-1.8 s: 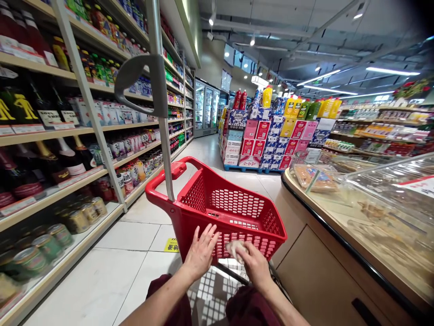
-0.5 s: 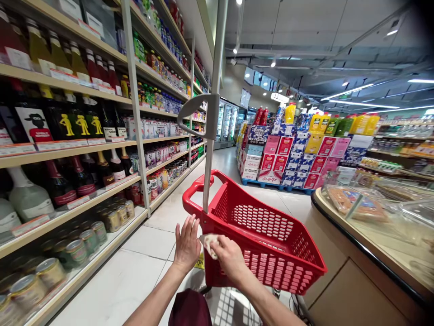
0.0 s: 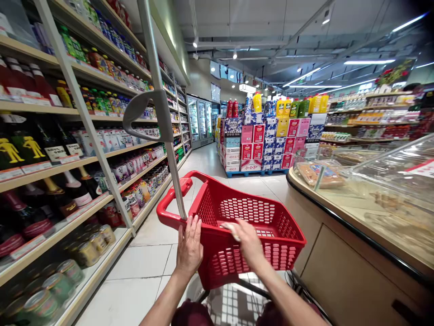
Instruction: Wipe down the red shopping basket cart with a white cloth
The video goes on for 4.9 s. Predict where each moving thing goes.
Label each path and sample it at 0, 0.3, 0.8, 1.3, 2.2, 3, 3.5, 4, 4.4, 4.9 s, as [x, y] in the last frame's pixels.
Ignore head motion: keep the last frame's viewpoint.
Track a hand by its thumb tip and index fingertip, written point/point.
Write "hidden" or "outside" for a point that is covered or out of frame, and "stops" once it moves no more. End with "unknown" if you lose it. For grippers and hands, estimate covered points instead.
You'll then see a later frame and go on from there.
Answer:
white cloth: [231, 229] [228, 231] [277, 231] [298, 233] [271, 233] [260, 234] [275, 233] [275, 236] [271, 235] [282, 235]
left hand: [196, 242]/[201, 220] [218, 241]/[221, 222] [236, 248]/[238, 226] [236, 248]/[236, 227] [236, 251]/[238, 229] [236, 252]/[238, 230] [238, 251]/[239, 231] [251, 253]/[244, 230] [253, 254]/[247, 231] [253, 256]/[249, 233]
right hand: [241, 233]/[233, 224] [242, 240]/[229, 227] [287, 243]/[274, 226] [299, 249]/[291, 226] [282, 247]/[272, 226] [278, 249]/[266, 229] [281, 247]/[269, 226] [286, 248]/[276, 227] [287, 249]/[277, 229] [290, 250]/[283, 231]

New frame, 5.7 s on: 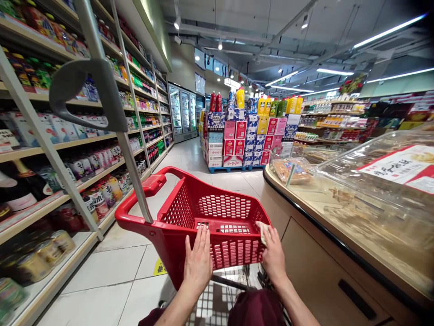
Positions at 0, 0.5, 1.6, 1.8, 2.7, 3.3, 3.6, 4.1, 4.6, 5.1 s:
white cloth: [262, 231] [229, 237] [189, 240] [124, 219] [155, 261] [170, 239] [197, 255] [230, 243] [250, 258] [268, 241]
left hand: [211, 255]/[211, 232] [207, 256]/[207, 235] [129, 252]/[131, 225] [118, 254]/[127, 223] [122, 254]/[126, 226] [143, 265]/[142, 239] [177, 271]/[181, 246] [213, 268]/[219, 245] [232, 269]/[243, 247] [235, 267]/[244, 244]
right hand: [261, 246]/[256, 227] [245, 248]/[234, 231] [203, 254]/[189, 235] [137, 229]/[119, 212] [155, 280]/[141, 273] [182, 260]/[170, 253] [207, 267]/[196, 259] [240, 263]/[231, 253] [262, 269]/[252, 256] [280, 262]/[270, 247]

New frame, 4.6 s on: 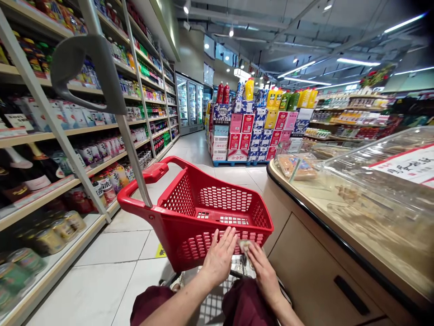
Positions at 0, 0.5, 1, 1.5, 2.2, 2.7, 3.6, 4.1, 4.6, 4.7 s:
white cloth: [245, 246] [264, 232] [258, 228] [231, 223] [236, 223] [235, 223] [229, 222] [226, 222] [203, 220] [203, 219]
left hand: [226, 254]/[238, 235] [229, 253]/[240, 233] [223, 243]/[228, 224] [215, 242]/[220, 222] [215, 243]/[220, 223] [215, 244]/[220, 223] [204, 241]/[207, 220] [190, 238]/[194, 216] stops
right hand: [256, 257]/[247, 245] [274, 252]/[266, 237] [261, 239]/[254, 223] [248, 239]/[236, 220] [247, 235]/[236, 217] [248, 235]/[237, 218] [235, 234]/[225, 217] [229, 232]/[222, 215] [217, 230]/[210, 215] [216, 229]/[207, 215]

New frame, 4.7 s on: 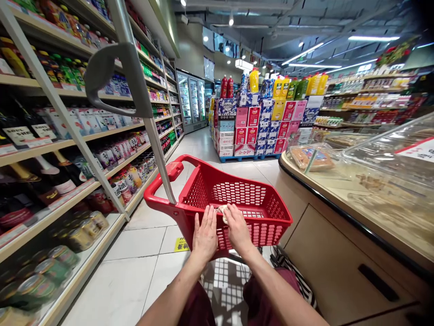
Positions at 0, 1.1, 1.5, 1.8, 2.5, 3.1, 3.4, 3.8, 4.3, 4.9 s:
white cloth: [223, 213] [255, 215] [243, 214] [252, 216] [238, 215] [244, 213] [250, 214] [270, 213] [267, 216] [226, 213]
left hand: [214, 231]/[216, 211] [229, 234]/[233, 214] [226, 231]/[229, 213] [220, 231]/[223, 211] [210, 233]/[214, 212] [209, 233]/[213, 212] [228, 235]/[233, 215] [236, 236]/[241, 215] [229, 233]/[234, 213] [208, 231]/[212, 210]
right hand: [237, 222]/[227, 209] [271, 227]/[261, 211] [260, 224]/[248, 211] [263, 224]/[253, 209] [247, 225]/[237, 208] [254, 226]/[242, 210] [267, 227]/[254, 212] [278, 228]/[268, 212] [269, 226]/[260, 209] [242, 226]/[231, 210]

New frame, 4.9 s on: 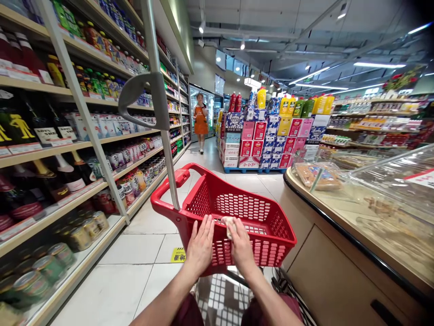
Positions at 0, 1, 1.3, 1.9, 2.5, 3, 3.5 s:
red shopping basket cart: [224, 220] [224, 220] [228, 222] [229, 228] [232, 246] [233, 246] [241, 244]
white cloth: [229, 225] [214, 220] [239, 224] [202, 143] [256, 259] [296, 272] [303, 259]
left hand: [210, 242]/[215, 221] [173, 223]/[172, 203] [172, 215]/[174, 202] [198, 240]/[203, 236] [223, 248]/[218, 228] [231, 260]/[218, 234] [241, 259]/[233, 235]
right hand: [244, 241]/[234, 223] [221, 235]/[212, 219] [247, 240]/[237, 222] [210, 185]/[192, 172] [270, 265]/[251, 246] [328, 278]/[301, 253] [304, 264]/[285, 257]

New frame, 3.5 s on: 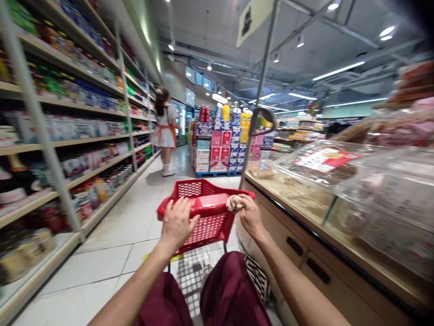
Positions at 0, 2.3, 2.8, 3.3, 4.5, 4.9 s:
red shopping basket cart: [203, 214] hidden [221, 201] [208, 200] [204, 209] [202, 208]
white cloth: [234, 204] hidden hidden hidden [191, 193] [173, 195]

